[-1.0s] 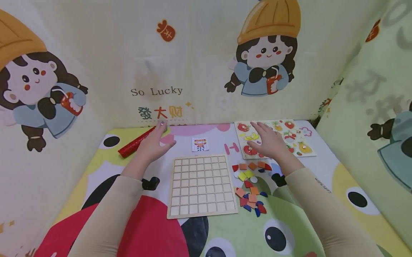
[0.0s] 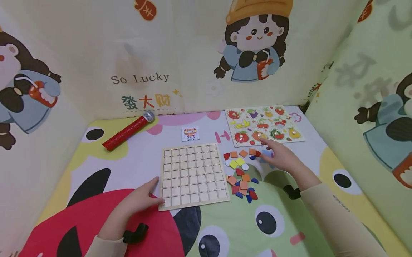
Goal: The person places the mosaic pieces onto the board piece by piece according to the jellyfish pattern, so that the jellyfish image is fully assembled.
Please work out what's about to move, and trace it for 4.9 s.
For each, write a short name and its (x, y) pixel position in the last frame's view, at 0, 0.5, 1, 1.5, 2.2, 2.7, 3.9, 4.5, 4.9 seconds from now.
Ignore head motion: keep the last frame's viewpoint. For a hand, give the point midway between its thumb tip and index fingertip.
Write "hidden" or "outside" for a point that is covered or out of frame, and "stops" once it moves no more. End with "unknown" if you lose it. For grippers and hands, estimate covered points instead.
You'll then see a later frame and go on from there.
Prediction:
red quarter-circle tile: (258, 153) (258, 153) (258, 153) (258, 153) (255, 150) (223, 145) (207, 152) stops
right hand: (261, 148) (261, 149) (259, 153) (259, 156) (254, 153) (221, 148) (205, 155) (206, 155) (212, 146)

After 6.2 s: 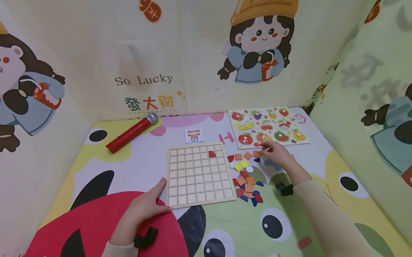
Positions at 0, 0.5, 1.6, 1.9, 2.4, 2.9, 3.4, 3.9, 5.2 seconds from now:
orange square tile: (257, 153) (257, 153) (256, 153) (256, 153) (256, 153) (255, 154) (255, 152) (217, 147) (203, 153)
right hand: (261, 149) (261, 153) (255, 157) (257, 156) (258, 155) (256, 156) (254, 155) (217, 150) (203, 155)

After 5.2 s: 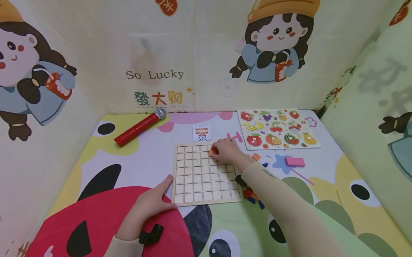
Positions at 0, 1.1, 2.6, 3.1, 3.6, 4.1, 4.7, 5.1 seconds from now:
orange square tile: (256, 156) hidden (256, 155) (222, 144) (207, 147) (204, 150) (205, 152) (204, 154)
right hand: (211, 155) (222, 148) (258, 158) (222, 146) (207, 148) (203, 150) (205, 153) (205, 154)

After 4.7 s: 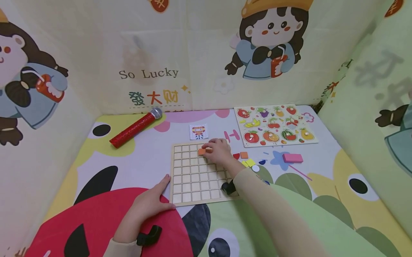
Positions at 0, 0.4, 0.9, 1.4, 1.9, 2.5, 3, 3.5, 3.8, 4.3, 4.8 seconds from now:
orange square tile: (244, 155) (244, 155) (244, 155) (244, 155) (244, 155) (244, 154) (237, 150) (227, 143) (215, 143) (200, 146) (192, 146)
right hand: (201, 152) (202, 153) (208, 144) (245, 148) (245, 153) (244, 156) (237, 150) (226, 144) (214, 144) (198, 146) (189, 147)

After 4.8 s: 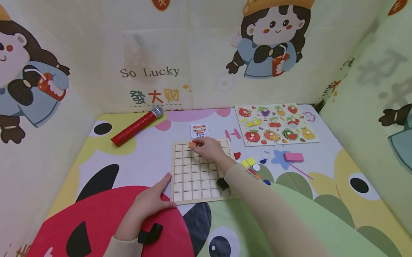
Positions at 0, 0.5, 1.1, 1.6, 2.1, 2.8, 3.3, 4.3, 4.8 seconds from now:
orange square tile: (192, 145) (195, 150) (194, 152) stops
right hand: (190, 146) (193, 150) (193, 154) (193, 154) (209, 136) (260, 163) (265, 164) (236, 157) (237, 157)

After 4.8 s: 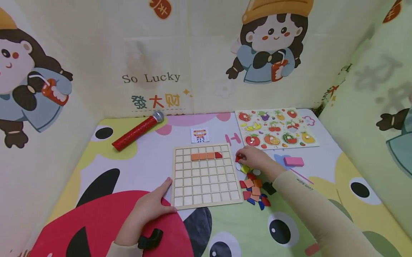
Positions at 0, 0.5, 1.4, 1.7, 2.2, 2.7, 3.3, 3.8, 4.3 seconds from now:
red quarter-circle tile: (238, 158) (238, 159) (229, 153) (223, 155) (214, 156) (212, 158) (209, 159) (195, 154) (187, 155)
right hand: (237, 161) (238, 162) (227, 154) (221, 157) (210, 157) (207, 159) (205, 160) (193, 154) (186, 156)

